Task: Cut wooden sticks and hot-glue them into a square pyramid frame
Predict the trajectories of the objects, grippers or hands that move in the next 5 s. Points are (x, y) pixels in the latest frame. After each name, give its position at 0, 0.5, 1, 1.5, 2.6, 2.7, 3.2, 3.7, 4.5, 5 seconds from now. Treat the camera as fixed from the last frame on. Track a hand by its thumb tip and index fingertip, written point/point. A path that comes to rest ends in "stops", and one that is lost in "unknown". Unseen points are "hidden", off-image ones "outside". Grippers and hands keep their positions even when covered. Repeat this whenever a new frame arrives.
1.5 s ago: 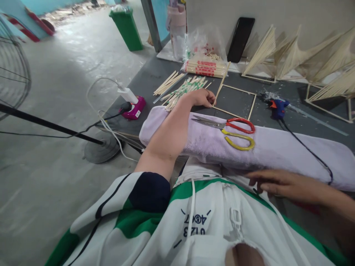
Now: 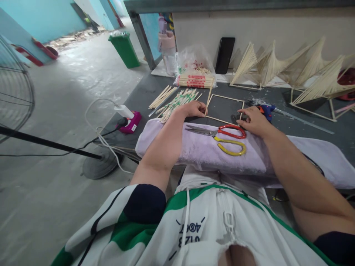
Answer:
square wooden stick frame with one upright stick: (225, 109) (225, 109) (225, 109) (225, 110) (223, 105) (223, 105) (222, 106) (221, 105) stops
left hand: (203, 117)/(205, 116) (204, 117)/(205, 116) (204, 117)/(204, 116) (204, 117)/(205, 116) (204, 105)/(202, 104) (204, 106)/(202, 105) (203, 106)/(202, 106) (197, 109)/(202, 106) (202, 93)/(205, 93) (206, 92)/(207, 94)
right hand: (236, 122)/(235, 114) (240, 130)/(235, 126) (239, 129)/(235, 126) (239, 129)/(236, 126) (234, 118)/(228, 118) (233, 118)/(227, 119) (230, 119)/(228, 120) (229, 122)/(228, 122) (229, 120)/(227, 123) (234, 120)/(228, 123)

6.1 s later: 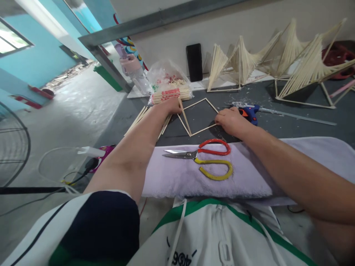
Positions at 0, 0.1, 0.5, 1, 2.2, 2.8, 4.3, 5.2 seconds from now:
blue hot glue gun: (250, 112) (250, 112) (250, 112) (250, 112) (250, 112) (250, 112) (254, 115) (201, 130)
left hand: (179, 113)/(179, 112) (177, 114)/(178, 113) (176, 117)/(179, 115) (178, 127)/(179, 125) (180, 128)/(182, 129) (180, 129)/(183, 130) (181, 128)/(184, 129) (181, 127)/(186, 128)
right hand: (221, 122)/(217, 125) (222, 119)/(218, 122) (197, 136)/(200, 132) (213, 129)/(211, 131) (217, 122)/(214, 123) (223, 121)/(219, 114) (256, 119)/(258, 119) (199, 146)/(203, 135)

